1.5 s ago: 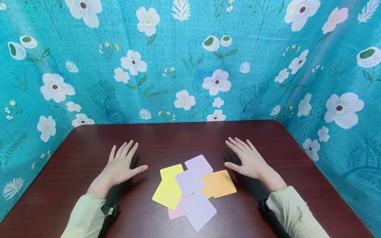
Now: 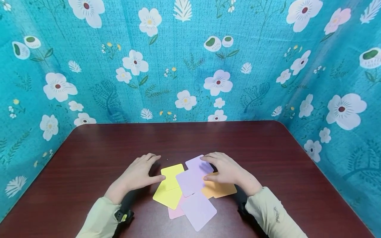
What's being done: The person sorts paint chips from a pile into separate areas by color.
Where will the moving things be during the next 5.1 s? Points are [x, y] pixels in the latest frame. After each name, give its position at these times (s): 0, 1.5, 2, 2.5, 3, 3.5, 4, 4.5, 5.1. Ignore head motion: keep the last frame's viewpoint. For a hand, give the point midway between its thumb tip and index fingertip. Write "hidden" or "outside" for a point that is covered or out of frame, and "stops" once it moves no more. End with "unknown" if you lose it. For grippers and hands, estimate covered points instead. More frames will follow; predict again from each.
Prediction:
light purple square paint chip: [190, 182] [190, 182] [191, 181] [191, 181] [190, 180] [186, 173] [183, 165] [180, 157] [174, 151]
left hand: [165, 168] [185, 186] [185, 187] [186, 186] [185, 184] [181, 176] [180, 167] [178, 161] [171, 154]
right hand: [206, 169] [197, 180] [198, 180] [197, 181] [198, 179] [194, 174] [192, 168] [189, 161] [182, 154]

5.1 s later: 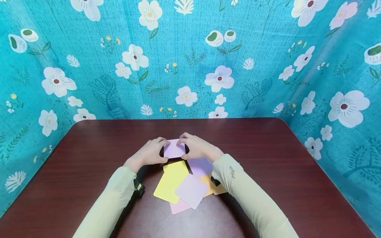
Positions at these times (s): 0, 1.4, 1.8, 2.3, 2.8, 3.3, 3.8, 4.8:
light purple square paint chip: [174, 148] [167, 142] stops
left hand: [172, 151] [165, 144] [166, 145] [165, 145] [165, 143] [166, 144] [168, 147] [182, 155]
right hand: [182, 151] [173, 145] [174, 146] [174, 145] [174, 145] [176, 144] [178, 148] [190, 150]

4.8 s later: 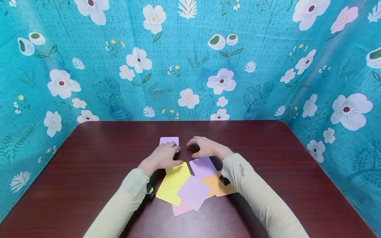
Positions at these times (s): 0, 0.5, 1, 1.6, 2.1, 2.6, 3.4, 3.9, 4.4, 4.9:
left hand: [184, 156] [194, 164] [200, 167] [202, 171] [201, 172] [201, 171] [201, 168] [200, 171] [200, 170] [199, 166]
right hand: [192, 152] [198, 156] [204, 159] [208, 165] [209, 167] [208, 167] [209, 165] stops

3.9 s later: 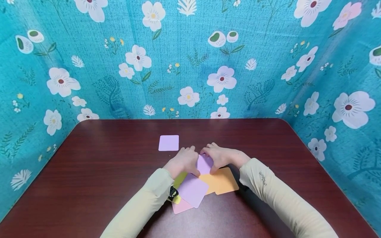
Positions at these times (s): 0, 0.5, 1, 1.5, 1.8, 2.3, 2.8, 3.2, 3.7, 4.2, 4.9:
light purple square paint chip: [204, 164] [204, 163] [204, 160] [202, 158] [202, 158] [202, 157] [200, 154] [194, 150] [183, 147] [176, 144] [169, 142]
left hand: [200, 170] [200, 169] [199, 164] [199, 162] [199, 160] [199, 161] [198, 156] [192, 152] [182, 148] [174, 145] [167, 144]
right hand: [208, 165] [209, 164] [208, 162] [207, 158] [207, 158] [207, 158] [205, 154] [199, 150] [188, 147] [185, 145] [180, 144]

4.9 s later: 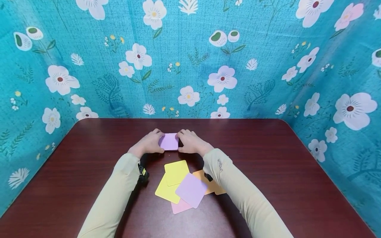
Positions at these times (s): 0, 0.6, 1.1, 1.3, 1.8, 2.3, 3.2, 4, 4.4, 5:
left hand: [167, 143] [168, 143] [168, 145] [168, 145] [169, 144] [169, 143] [176, 150] [182, 160] [184, 164] [190, 178]
right hand: [180, 143] [180, 143] [180, 143] [180, 143] [180, 143] [181, 144] [191, 151] [196, 160] [199, 169] [202, 181]

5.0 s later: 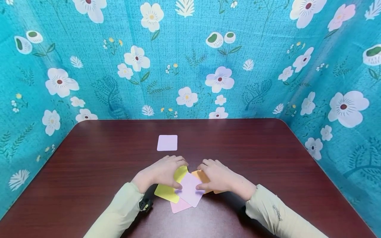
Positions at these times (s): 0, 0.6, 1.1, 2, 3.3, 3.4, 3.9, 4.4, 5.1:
light purple square paint chip: [191, 190] [191, 190] [192, 190] [191, 183] [178, 158] [176, 156] [171, 149] [168, 144] [167, 142]
left hand: [188, 177] [191, 187] [191, 188] [191, 182] [178, 159] [176, 157] [171, 150] [168, 144] [167, 143]
right hand: [201, 180] [203, 191] [203, 195] [201, 188] [186, 160] [184, 158] [179, 151] [176, 146] [174, 144]

